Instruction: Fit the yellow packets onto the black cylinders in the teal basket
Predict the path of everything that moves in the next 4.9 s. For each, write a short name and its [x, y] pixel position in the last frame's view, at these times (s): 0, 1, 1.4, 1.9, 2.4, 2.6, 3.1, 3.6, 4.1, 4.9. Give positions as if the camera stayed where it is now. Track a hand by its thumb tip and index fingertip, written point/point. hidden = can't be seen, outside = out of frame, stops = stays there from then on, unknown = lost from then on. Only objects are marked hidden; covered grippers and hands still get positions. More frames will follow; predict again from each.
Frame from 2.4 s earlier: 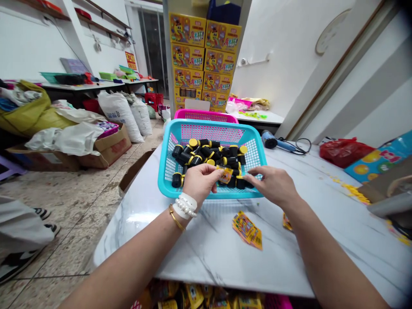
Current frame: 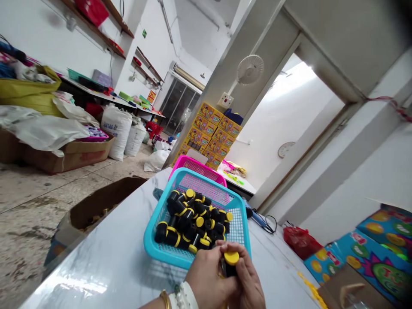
black cylinder with yellow cap: [230, 263] [230, 267] [234, 260] outside outside outside outside outside outside outside
left hand: [238, 278]/[237, 265] [228, 274]/[225, 265] [239, 275]/[228, 262] outside outside outside outside outside outside outside
right hand: [241, 257]/[230, 247] [233, 275]/[232, 255] [239, 266]/[240, 251] [219, 303]/[216, 295] outside outside [192, 275]/[196, 286] [208, 306]/outside outside outside

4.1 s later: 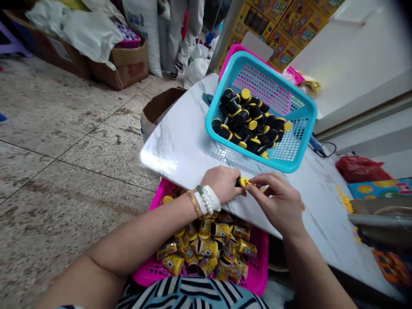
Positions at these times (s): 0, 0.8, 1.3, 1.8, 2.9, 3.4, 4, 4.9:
yellow printed packet sleeve: hidden hidden hidden hidden [273, 129] [282, 133] [270, 131] [275, 136]
black cylinder with yellow cap: [241, 182] [244, 183] [243, 183] [243, 184] [288, 138] [292, 140] [278, 138] [278, 137]
left hand: [248, 191]/[236, 181] [246, 193]/[237, 183] [243, 191]/[236, 183] [244, 191]/[236, 185] [279, 125]/[268, 128] [288, 128]/[274, 134] [286, 139]/[273, 136] [287, 144]/[290, 134]
right hand: [248, 186]/[249, 186] [256, 183]/[253, 174] [248, 191]/[245, 178] [245, 181]/[245, 186] [291, 138]/[283, 137] [289, 140]/[288, 139] [279, 146]/[284, 133] [279, 146]/[279, 138]

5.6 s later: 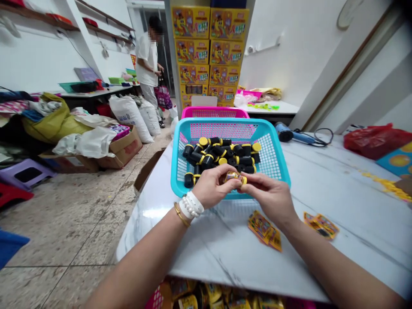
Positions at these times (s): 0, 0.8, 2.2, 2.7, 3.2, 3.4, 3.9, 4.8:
yellow printed packet sleeve: [233, 177] [243, 191] hidden hidden hidden hidden hidden hidden
black cylinder with yellow cap: [237, 179] [244, 193] hidden hidden hidden hidden hidden hidden
yellow printed packet sleeve: hidden hidden [237, 179] [252, 181] [248, 184] [247, 184] [240, 181] [232, 176]
black cylinder with yellow cap: [256, 149] [256, 149] [256, 149] [256, 149] [256, 149] [256, 149] [256, 149] [249, 174]
left hand: [244, 184]/[241, 180] [244, 174]/[243, 196] [247, 184]/[241, 194] [239, 176]/[238, 187] [247, 183]/[245, 187] [248, 186]/[246, 185] [238, 179]/[236, 182] [228, 171]/[232, 173]
right hand: [242, 189]/[242, 179] [250, 194]/[249, 188] [247, 183]/[243, 174] [255, 175]/[257, 190] [252, 180]/[253, 192] [250, 183]/[251, 195] [254, 152]/[253, 143] [254, 172]/[250, 171]

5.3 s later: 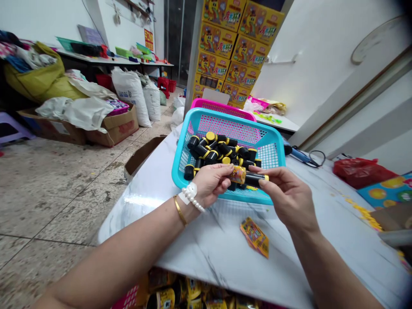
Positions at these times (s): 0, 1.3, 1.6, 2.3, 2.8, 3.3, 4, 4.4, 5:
yellow printed packet sleeve: [238, 174] [240, 182] [240, 186] [245, 185] [245, 181] [248, 181] [248, 190] [253, 193] [250, 196]
black cylinder with yellow cap: [256, 179] [253, 185] [247, 190] [248, 188] [249, 182] [251, 182] [250, 191] [254, 195] [251, 198]
left hand: [235, 168]/[237, 172] [257, 187]/[249, 185] [258, 189]/[250, 188] [256, 176]/[240, 183] [259, 178]/[248, 178] [253, 175]/[243, 180] [256, 176]/[247, 187] [257, 179]/[247, 193] [259, 179]/[249, 198]
right hand: [258, 180]/[261, 177] [258, 192]/[261, 178] [250, 198]/[251, 187] unknown

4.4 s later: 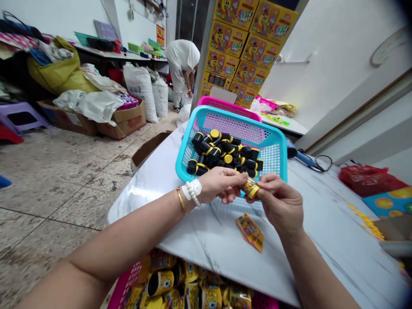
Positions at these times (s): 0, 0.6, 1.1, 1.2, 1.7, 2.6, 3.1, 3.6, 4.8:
black cylinder with yellow cap: [252, 190] [248, 192] [246, 185] [246, 184] [246, 184] [251, 197] hidden hidden hidden
yellow printed packet sleeve: hidden hidden hidden hidden hidden hidden [248, 223] [247, 179] [251, 176]
left hand: [255, 175]/[245, 188] [257, 175]/[246, 193] [251, 170]/[244, 185] [252, 171]/[243, 184] [254, 168]/[241, 188] [259, 175]/[246, 191] [253, 174]/[241, 180] [252, 178]/[242, 185] [249, 177]/[246, 177]
right hand: [257, 193]/[260, 188] [254, 197]/[258, 193] [248, 194]/[253, 180] [246, 193]/[251, 180] [250, 193]/[251, 179] [258, 207]/[261, 204] [255, 229]/[249, 223] [252, 183]/[252, 175] [257, 177]/[252, 187]

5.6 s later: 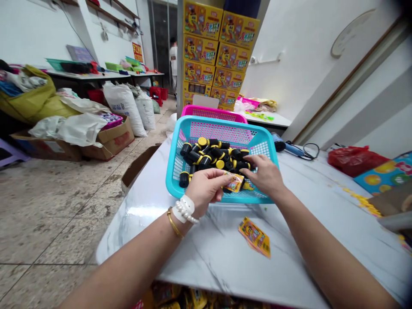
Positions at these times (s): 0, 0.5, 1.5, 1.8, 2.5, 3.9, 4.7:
yellow printed packet sleeve: [235, 182] [230, 181] [231, 180] [233, 180] [231, 180] [241, 175] [240, 183]
black cylinder with yellow cap: hidden [253, 173] [246, 182] [248, 182] [259, 174] hidden hidden
left hand: [237, 176]/[232, 180] [231, 174]/[229, 179] [228, 173]/[227, 176] [231, 174]/[233, 178] [236, 175]/[232, 178] [234, 174]/[231, 172] [228, 171]/[226, 176]
right hand: [244, 167]/[245, 160] [250, 173]/[247, 161] [248, 182]/[251, 178] [247, 183]/[253, 178] [257, 179]/[263, 171] [246, 181]/[245, 185] [243, 180]/[238, 187]

